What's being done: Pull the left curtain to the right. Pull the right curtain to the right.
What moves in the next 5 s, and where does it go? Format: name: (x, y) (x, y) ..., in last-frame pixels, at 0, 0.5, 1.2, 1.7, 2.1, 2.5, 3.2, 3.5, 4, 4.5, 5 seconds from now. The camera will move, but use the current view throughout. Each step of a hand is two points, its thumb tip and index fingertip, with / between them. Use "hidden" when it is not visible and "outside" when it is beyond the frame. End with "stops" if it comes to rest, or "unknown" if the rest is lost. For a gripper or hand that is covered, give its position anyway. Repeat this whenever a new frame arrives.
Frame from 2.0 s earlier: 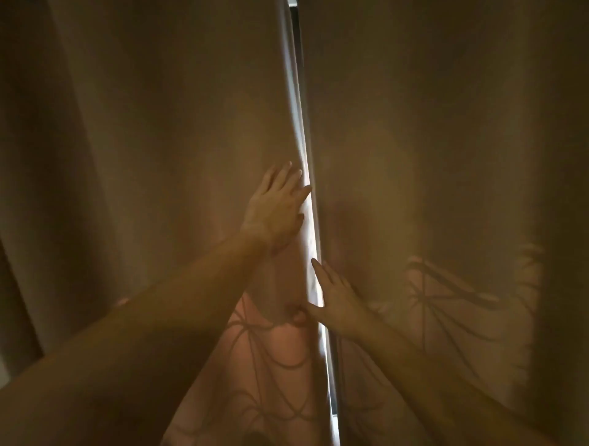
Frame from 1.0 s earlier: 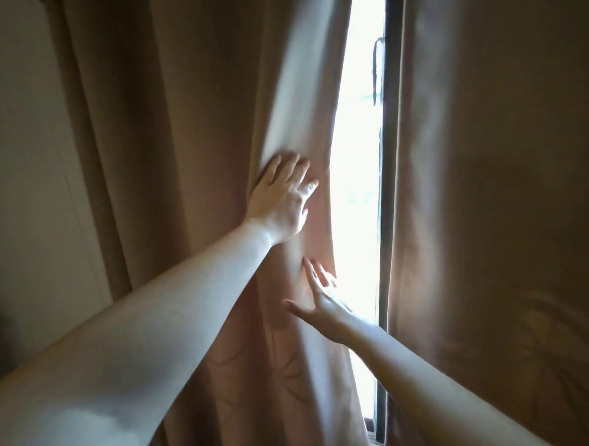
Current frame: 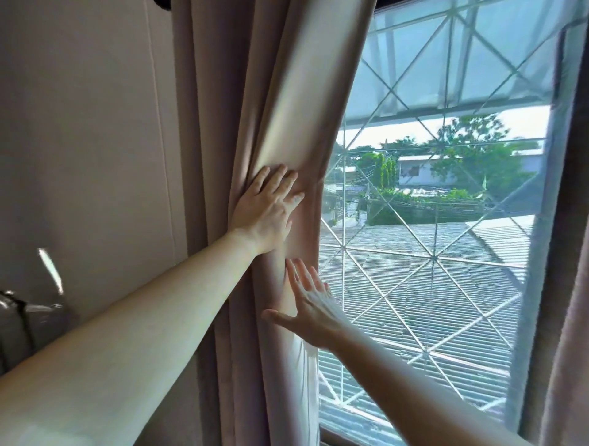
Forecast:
pinkish-brown curtain panel: (256, 216) (223, 213) (199, 219) (197, 220) (204, 228) (226, 239) (272, 257) (274, 254) (274, 254) hidden hidden
pinkish-brown curtain panel: (572, 368) (572, 368) (572, 368) (572, 368) (572, 368) (572, 368) (572, 368) (572, 368) (572, 368) outside outside
left hand: (292, 214)/(303, 188) (232, 214)/(245, 193) (192, 215)/(206, 197) (186, 213)/(201, 196) (196, 219)/(209, 201) (231, 232)/(240, 208) (359, 252)/(368, 216) (427, 257)/(438, 215) (548, 235)/(568, 188) outside outside
right hand: (264, 312)/(289, 258) (203, 298)/(232, 249) (165, 288)/(194, 244) (163, 286)/(190, 243) (180, 297)/(203, 252) (226, 316)/(248, 265) (362, 351)/(372, 286) (424, 365)/(433, 295) (494, 340)/(514, 277) (562, 346)/outside outside

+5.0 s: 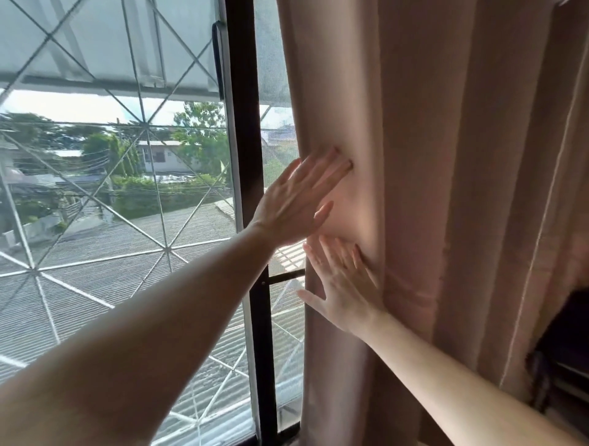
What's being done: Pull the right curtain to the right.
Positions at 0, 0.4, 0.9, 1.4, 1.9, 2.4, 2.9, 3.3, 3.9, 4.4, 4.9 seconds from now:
pinkish-brown curtain panel: (442, 221) (465, 208) (521, 200) (537, 199) (512, 199) (513, 195) (526, 186) (538, 184) (565, 180) (572, 178) (575, 180)
left hand: (332, 202)/(344, 161) (351, 199)/(361, 161) (386, 192)/(397, 158) (414, 190)/(423, 156) (429, 187)/(441, 156) (445, 185)/(456, 156) (464, 180)/(477, 153) (478, 177)/(487, 152) (506, 174)/(513, 149) (515, 171)/(518, 151) (522, 172)/(525, 153)
right hand: (298, 289)/(309, 240) (320, 278)/(329, 233) (358, 269)/(365, 226) (391, 260)/(394, 222) (406, 249)/(413, 217) (417, 244)/(424, 215) (438, 236)/(445, 209) (457, 229)/(460, 204) (484, 225)/(489, 201) (496, 221)/(499, 197) (501, 221)/(504, 200)

